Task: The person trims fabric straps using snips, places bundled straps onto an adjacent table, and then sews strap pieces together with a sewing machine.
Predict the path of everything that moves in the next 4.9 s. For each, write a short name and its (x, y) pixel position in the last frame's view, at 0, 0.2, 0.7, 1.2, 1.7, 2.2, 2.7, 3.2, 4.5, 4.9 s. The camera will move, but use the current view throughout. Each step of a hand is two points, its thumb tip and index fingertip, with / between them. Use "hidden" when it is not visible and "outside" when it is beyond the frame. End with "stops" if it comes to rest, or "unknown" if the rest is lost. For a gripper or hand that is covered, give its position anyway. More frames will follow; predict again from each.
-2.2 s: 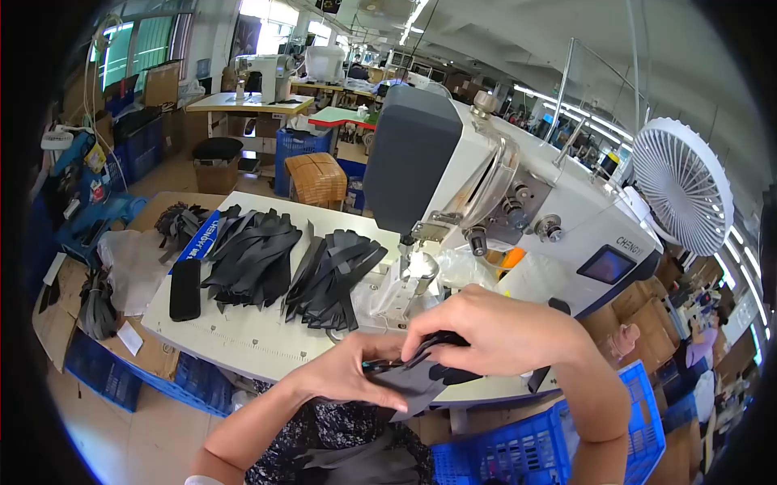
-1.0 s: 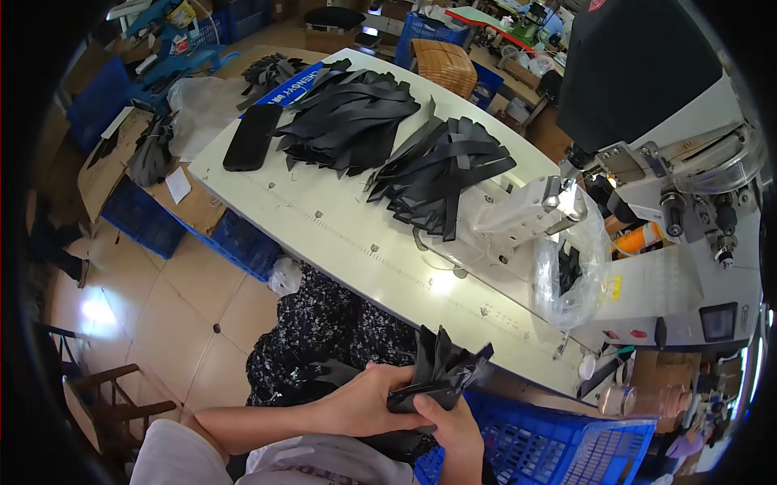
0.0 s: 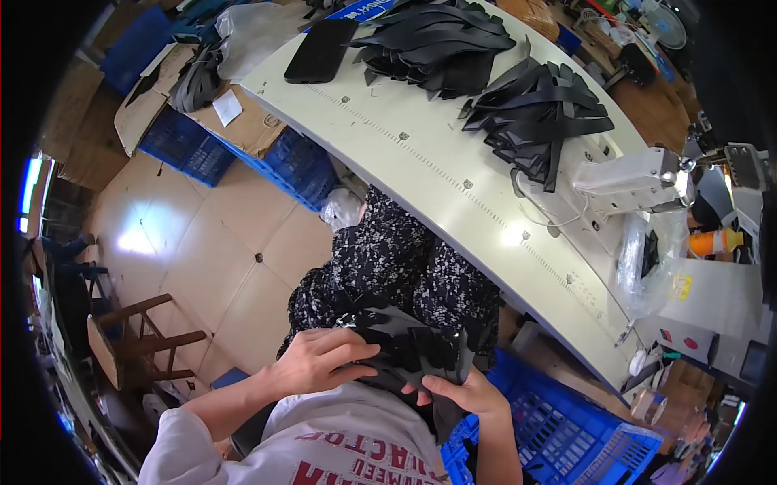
teal thread snips: (356, 353) (358, 354) (364, 358) (377, 348) (364, 356) (365, 355) (377, 364) (363, 358) (358, 350) (378, 345)
left hand: (371, 372)/(374, 348) (375, 371)/(383, 353) (378, 366)/(383, 357) (390, 364)/(386, 333) (383, 365)/(392, 353) (380, 362)/(389, 353) (387, 367)/(393, 354) (380, 365)/(388, 354) (370, 356)/(367, 329) (399, 356)/(408, 344)
right hand: (426, 379)/(414, 367) (423, 374)/(412, 363) (423, 374)/(413, 367) (427, 369)/(419, 354) (432, 366)/(424, 356) (431, 366)/(423, 354) (429, 368)/(422, 358) (430, 368)/(423, 357) (439, 359)/(419, 351) (430, 369)/(414, 353)

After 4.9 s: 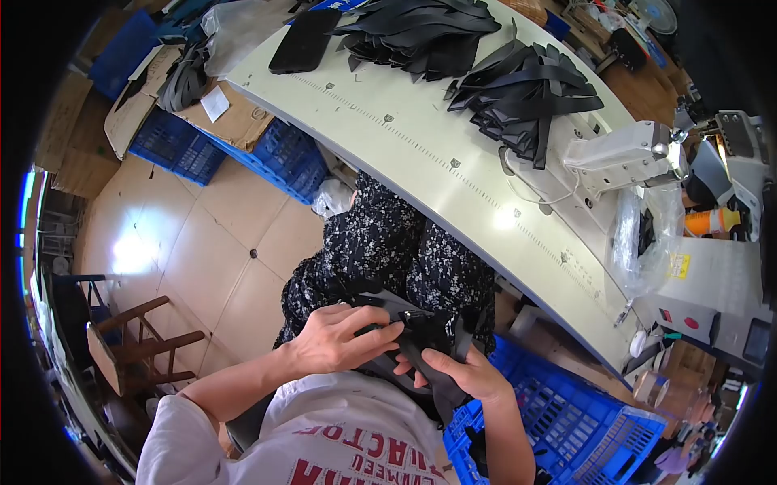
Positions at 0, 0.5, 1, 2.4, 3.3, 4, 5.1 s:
teal thread snips: (370, 330) (374, 344) (353, 330) (345, 335) (343, 338) (364, 329) (342, 319)
large bundle of dark fabric straps: (435, 349) (435, 348) (427, 349) (421, 351) (419, 352) (425, 351) (414, 352)
left hand: (392, 341)/(400, 328) (387, 349)/(377, 338) (368, 335)/(366, 310) (363, 338)/(354, 311) (357, 344)/(348, 326) (378, 328)/(386, 312) (353, 328)/(347, 306)
right hand: (425, 354)/(408, 338) (416, 354)/(407, 338) (428, 352)/(421, 337) (437, 348)/(431, 332) (431, 336)/(428, 320) (427, 355)/(420, 339) (433, 347)/(431, 325)

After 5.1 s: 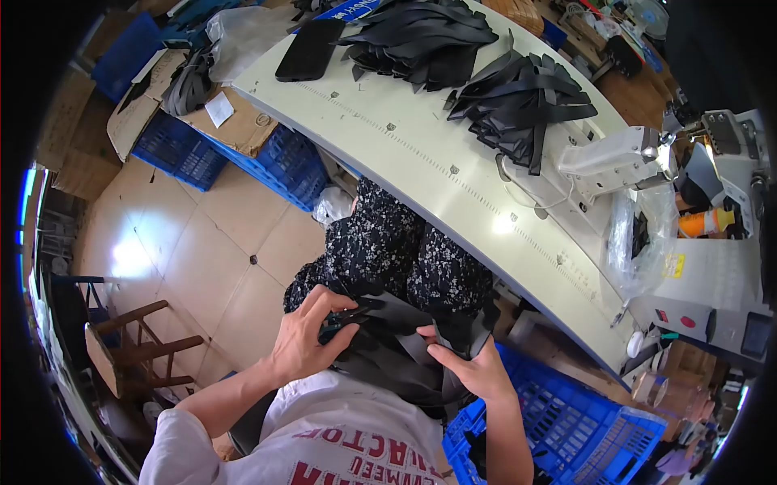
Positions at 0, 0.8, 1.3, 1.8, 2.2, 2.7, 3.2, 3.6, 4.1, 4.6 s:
teal thread snips: (345, 319) (362, 339) (351, 314) (387, 324) (393, 329) (370, 325) (378, 315) (379, 319) (380, 324) (365, 319)
large bundle of dark fabric straps: (415, 352) (419, 354) (419, 352) (429, 358) (431, 361) (429, 359) (428, 359) (428, 361) (427, 363) (422, 359)
left hand: (355, 328)/(350, 307) (381, 342)/(381, 326) (369, 327)/(367, 306) (400, 335)/(420, 323) (408, 346)/(421, 330) (383, 333)/(378, 317) (396, 327)/(408, 313) (397, 324)/(401, 309) (402, 326)/(406, 307) (386, 325)/(382, 303)
right hand: (434, 347)/(432, 325) (438, 354)/(435, 336) (439, 338)/(434, 317) (453, 330)/(441, 317) (442, 337)/(436, 324) (440, 328)/(429, 317) (446, 323)/(426, 324) (439, 327)/(420, 330) (434, 331)/(418, 334) (443, 317)/(423, 315)

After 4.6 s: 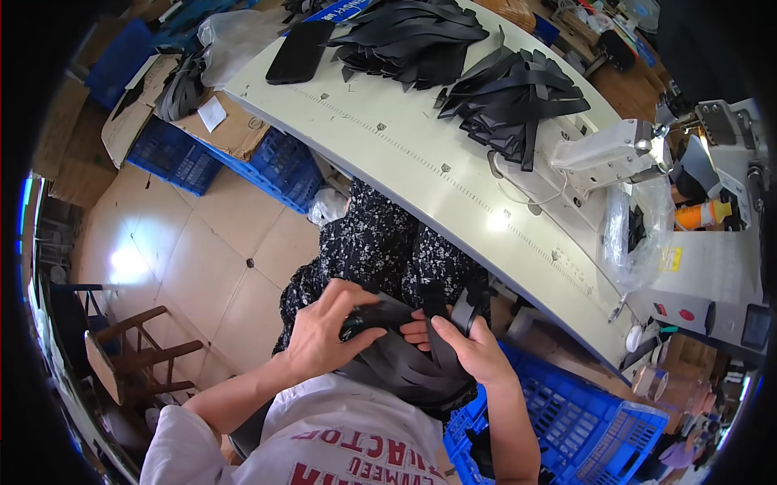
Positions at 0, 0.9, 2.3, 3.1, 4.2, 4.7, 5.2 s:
teal thread snips: (359, 320) (418, 319) (412, 310) (385, 293) (392, 284) (394, 287) (383, 279)
left hand: (380, 326)/(376, 303) (432, 333)/(432, 306) (422, 315)/(423, 295) (402, 311)/(410, 293) (402, 300)/(416, 282) (414, 298)/(414, 261) (393, 289)/(388, 260)
right hand: (438, 316)/(417, 315) (447, 320)/(434, 324) (435, 320)/(422, 314) (439, 316)/(426, 318) (446, 310)/(429, 306) (440, 312)/(427, 307) (458, 288)/(435, 288)

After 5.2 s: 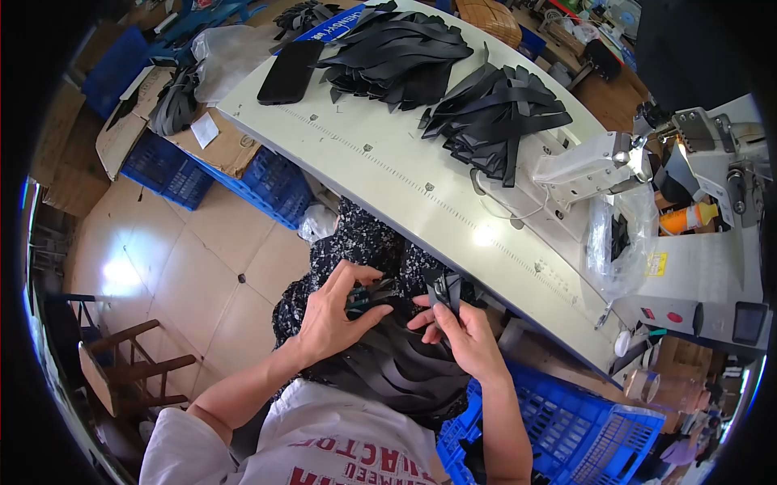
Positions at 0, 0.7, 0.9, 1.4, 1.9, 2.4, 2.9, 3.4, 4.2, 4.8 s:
teal thread snips: (371, 295) (381, 290) (383, 296) (372, 316) (380, 318) (371, 307) (353, 291) (347, 284) (361, 283) (403, 342)
large bundle of dark fabric straps: (403, 364) (405, 362) (403, 365) (401, 361) (405, 364) (411, 358) (400, 385) stops
small bunch of dark gray straps: (515, 129) (515, 129) (515, 129) (515, 129) (515, 129) (515, 129) (515, 129) (521, 120) (530, 348) (473, 373)
left hand: (381, 304)/(376, 276) (401, 296)/(403, 271) (405, 305)/(401, 285) (389, 314)/(391, 289) (399, 318)/(406, 296) (396, 302)/(397, 282) (368, 297)/(360, 282) (364, 290)/(358, 272) (380, 298)/(373, 254) (435, 337)/(455, 315)
right hand: (443, 302)/(422, 302) (443, 314)/(419, 322) (427, 314)/(407, 315) (450, 307)/(449, 290) (446, 310)/(446, 292) (441, 306)/(439, 291) (485, 274)/(489, 262) (517, 185)/(516, 141) (563, 329)/(566, 309) (503, 378)/(495, 354)

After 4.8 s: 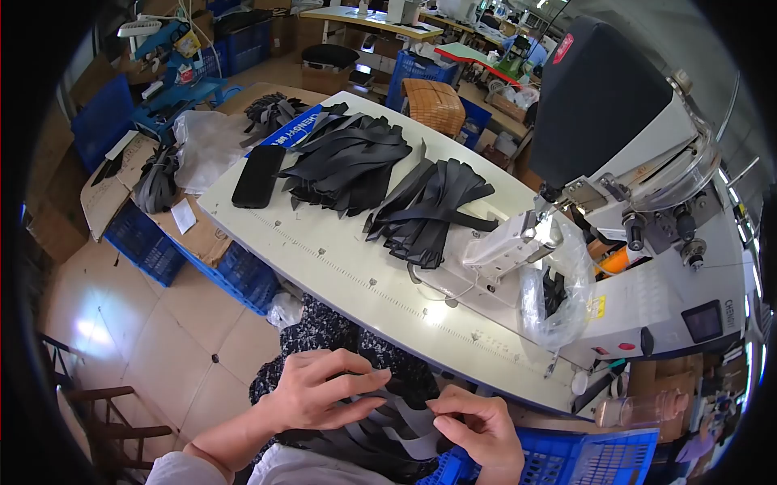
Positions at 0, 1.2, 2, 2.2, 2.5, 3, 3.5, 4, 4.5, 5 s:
teal thread snips: (352, 398) (316, 372) (348, 386) (345, 385) (351, 391) (351, 394) (349, 257) (338, 254) stops
large bundle of dark fabric straps: (370, 439) (370, 439) (370, 439) (370, 439) (370, 439) (370, 439) (370, 439) (337, 419) (320, 424) (319, 426)
small bunch of dark gray straps: (413, 421) (410, 404) (393, 400) (396, 398) (390, 404) (387, 406) (367, 409) hidden hidden hidden
left hand: (377, 395)/(386, 377) (332, 382)/(326, 360) (370, 398)/(384, 384) (364, 396)/(377, 385) (371, 398)/(382, 389) (367, 401)/(378, 394) (355, 271)/(358, 246) (274, 395)/(268, 396) (311, 457)/(290, 446) (307, 452)/(297, 450)
right hand: (436, 422)/(426, 404) (425, 402)/(425, 376) (400, 408)/(403, 366) (405, 408)/(409, 365) (399, 413)/(401, 370) (397, 417)/(400, 373) (405, 432)/(396, 407) (367, 394)/(385, 377) (325, 435)/(358, 395) (319, 448)/(354, 388)

